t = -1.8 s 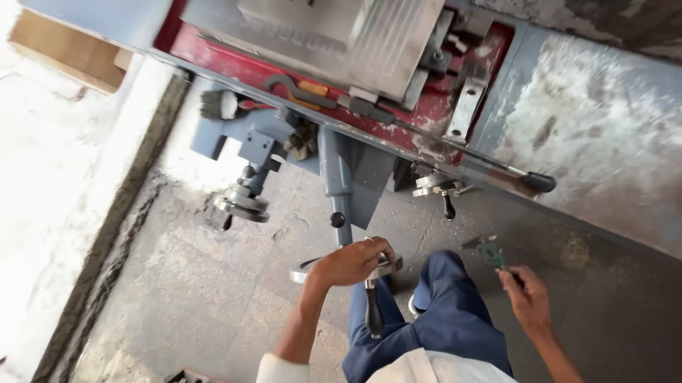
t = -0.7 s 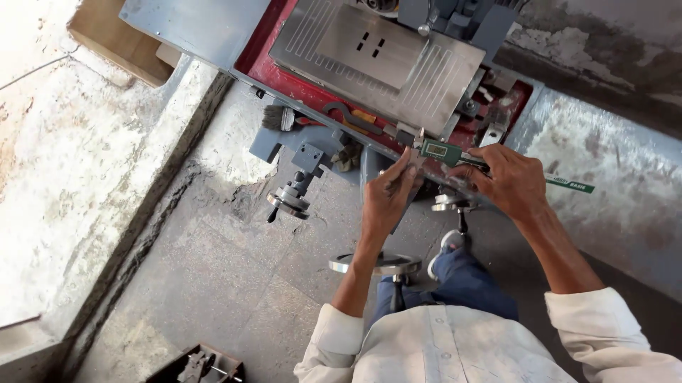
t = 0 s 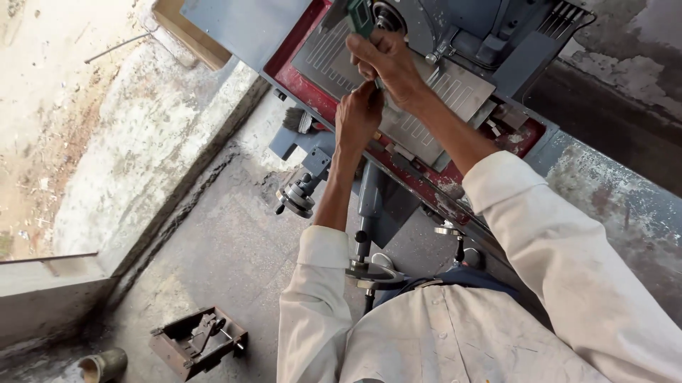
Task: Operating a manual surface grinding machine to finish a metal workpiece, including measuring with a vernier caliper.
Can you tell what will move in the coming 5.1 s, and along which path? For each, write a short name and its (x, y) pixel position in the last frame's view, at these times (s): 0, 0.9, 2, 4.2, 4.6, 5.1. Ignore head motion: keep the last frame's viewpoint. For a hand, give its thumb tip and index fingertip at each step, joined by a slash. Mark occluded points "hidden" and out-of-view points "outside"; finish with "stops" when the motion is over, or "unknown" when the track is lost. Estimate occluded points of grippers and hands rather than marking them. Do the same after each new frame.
green digital caliper: (367, 37) (363, 42) (366, 43) (583, 197) stops
large chrome handwheel with black handle: (368, 277) (368, 277) (368, 277) (365, 283) (372, 268) (408, 263)
left hand: (380, 94)/(378, 91) (377, 102)/(375, 96) (375, 103)/(374, 99) (378, 259)/(373, 263) (414, 262)/(408, 266) (377, 225)/(376, 221)
right hand: (354, 47)/(360, 67) (351, 66)/(351, 68) (349, 68)/(356, 73) unknown

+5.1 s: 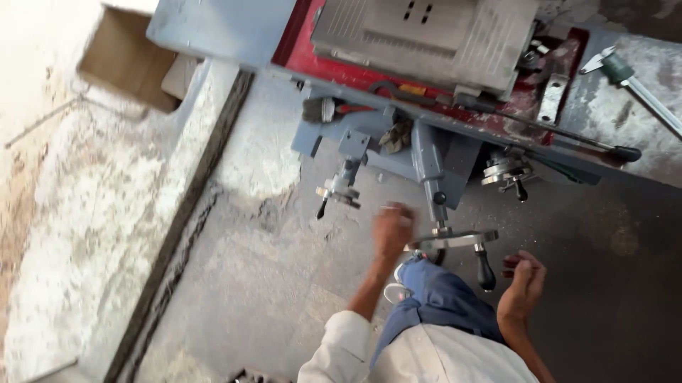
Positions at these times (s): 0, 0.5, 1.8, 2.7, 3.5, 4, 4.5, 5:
large chrome handwheel with black handle: (452, 239) (440, 254) (454, 271) (433, 264) (433, 264) (433, 264) (456, 246) (455, 260)
small chrome handwheel with dial collar: (338, 195) (331, 206) (346, 219) (320, 212) (315, 219) (322, 214) (348, 199) (347, 213)
small chrome handwheel with black handle: (506, 173) (506, 173) (506, 173) (507, 184) (497, 186) (501, 179) stops
left hand: (410, 213)/(407, 210) (310, 196)/(318, 216) (359, 238)/(361, 232) (321, 231)/(290, 203) (322, 235)/(284, 207) (331, 230)/(297, 203) (334, 214)/(314, 201) (361, 227)/(361, 222)
right hand: (529, 261)/(520, 253) (487, 260)/(478, 279) (428, 314)/(432, 302) (497, 195)/(524, 192) (466, 192)/(518, 183) (493, 218)/(525, 213) (454, 264)/(433, 265) (412, 273)/(419, 265)

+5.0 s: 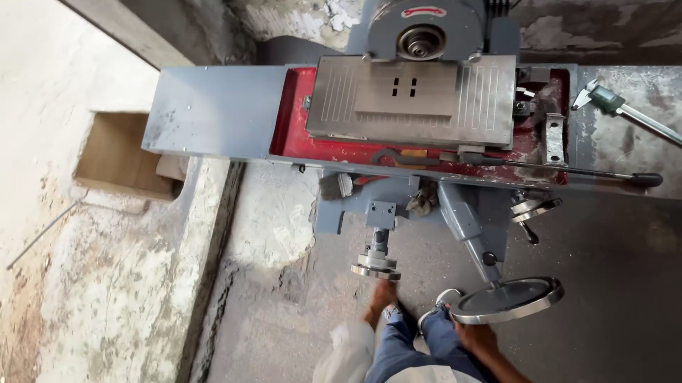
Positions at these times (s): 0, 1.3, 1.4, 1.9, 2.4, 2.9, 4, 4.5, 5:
large chrome handwheel with black handle: (506, 300) (507, 297) (496, 292) (482, 299) (498, 292) (519, 297) (511, 283) (505, 289) (510, 288)
small chrome handwheel with dial collar: (376, 268) (377, 263) (368, 262) (367, 260) (371, 262) (385, 268) (380, 249) (377, 252) (379, 255)
left hand: (394, 280)/(392, 274) (385, 277)/(386, 269) (378, 276)/(378, 267) (380, 273)/(381, 266) (359, 268)/(365, 268) (368, 259)/(370, 267) (361, 245)/(366, 253) (359, 245)/(361, 251) (354, 243)/(363, 252)
right hand: (458, 319)/(462, 309) (465, 314)/(471, 325) (499, 313)/(506, 321) (495, 313)/(488, 322) (465, 315)/(463, 304) (497, 314)/(496, 318) (499, 303)/(494, 325) (492, 310)/(485, 332) (480, 308)/(473, 326)

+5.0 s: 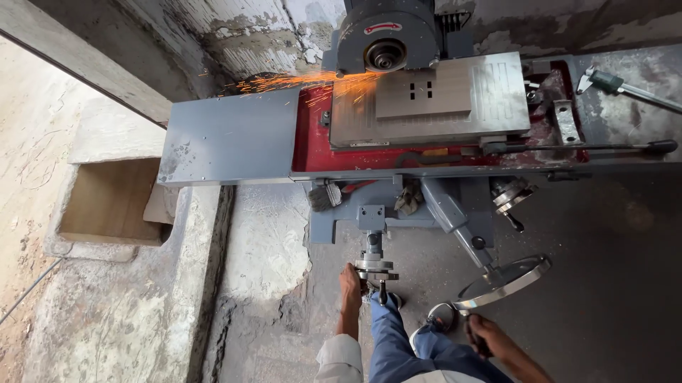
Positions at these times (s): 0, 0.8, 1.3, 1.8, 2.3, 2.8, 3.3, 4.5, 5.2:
left hand: (348, 263)/(358, 271) (356, 271)/(358, 279) (360, 264)/(361, 270) (365, 270)/(376, 267) (360, 273)/(372, 271) (377, 277)/(352, 270) (376, 277)/(351, 270) (333, 277)/(329, 262) (373, 274)/(343, 267)
right hand: (478, 309)/(474, 329) (547, 279)/(546, 295) (523, 298)/(520, 323) (519, 300)/(519, 326) (510, 306)/(505, 331) (478, 313)/(475, 331) (474, 310)/(472, 329) (492, 306)/(492, 330) (561, 269)/(548, 290)

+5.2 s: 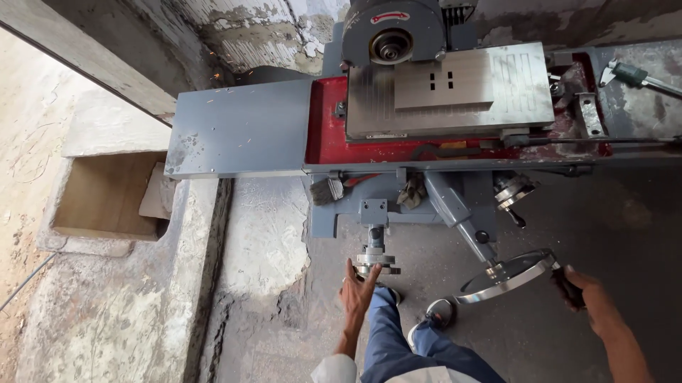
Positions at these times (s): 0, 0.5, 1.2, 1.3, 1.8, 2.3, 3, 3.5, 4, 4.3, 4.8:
left hand: (376, 269)/(345, 261) (338, 266)/(356, 278) (378, 262)/(375, 280) (391, 264)/(385, 279) (376, 261)/(395, 269) (371, 258)/(394, 265) (394, 271)/(387, 275) (395, 278)/(392, 274) (392, 279)/(389, 272) (405, 279)/(392, 272) (352, 259)/(356, 266)
right hand: (567, 267)/(552, 288) (518, 283)/(515, 294) (545, 282)/(542, 306) (502, 302)/(500, 324) (541, 270)/(538, 275) (539, 270)/(538, 282) (506, 302)/(522, 317) (524, 297)/(534, 306) (513, 294)/(518, 301) (453, 308)/(456, 319) (495, 295)/(504, 291)

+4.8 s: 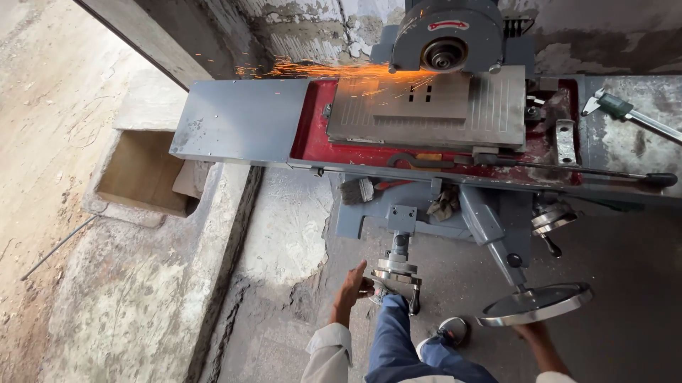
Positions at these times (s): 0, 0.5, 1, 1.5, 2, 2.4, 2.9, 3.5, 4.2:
large chrome handwheel with black handle: (534, 304) (529, 300) (519, 302) (515, 297) (519, 293) (523, 298) (517, 294) (525, 298) (523, 296)
small chrome handwheel with dial collar: (396, 274) (391, 270) (387, 272) (383, 269) (385, 267) (390, 269) (385, 269) (389, 269) (390, 268)
right hand: (510, 318)/(520, 315) (506, 313)/(518, 306) (576, 299)/(572, 313) (528, 304)/(529, 301) (533, 300)/(534, 297) (478, 321)/(471, 339) (537, 302)/(539, 300) (504, 313)/(503, 311) (519, 321)/(506, 341)

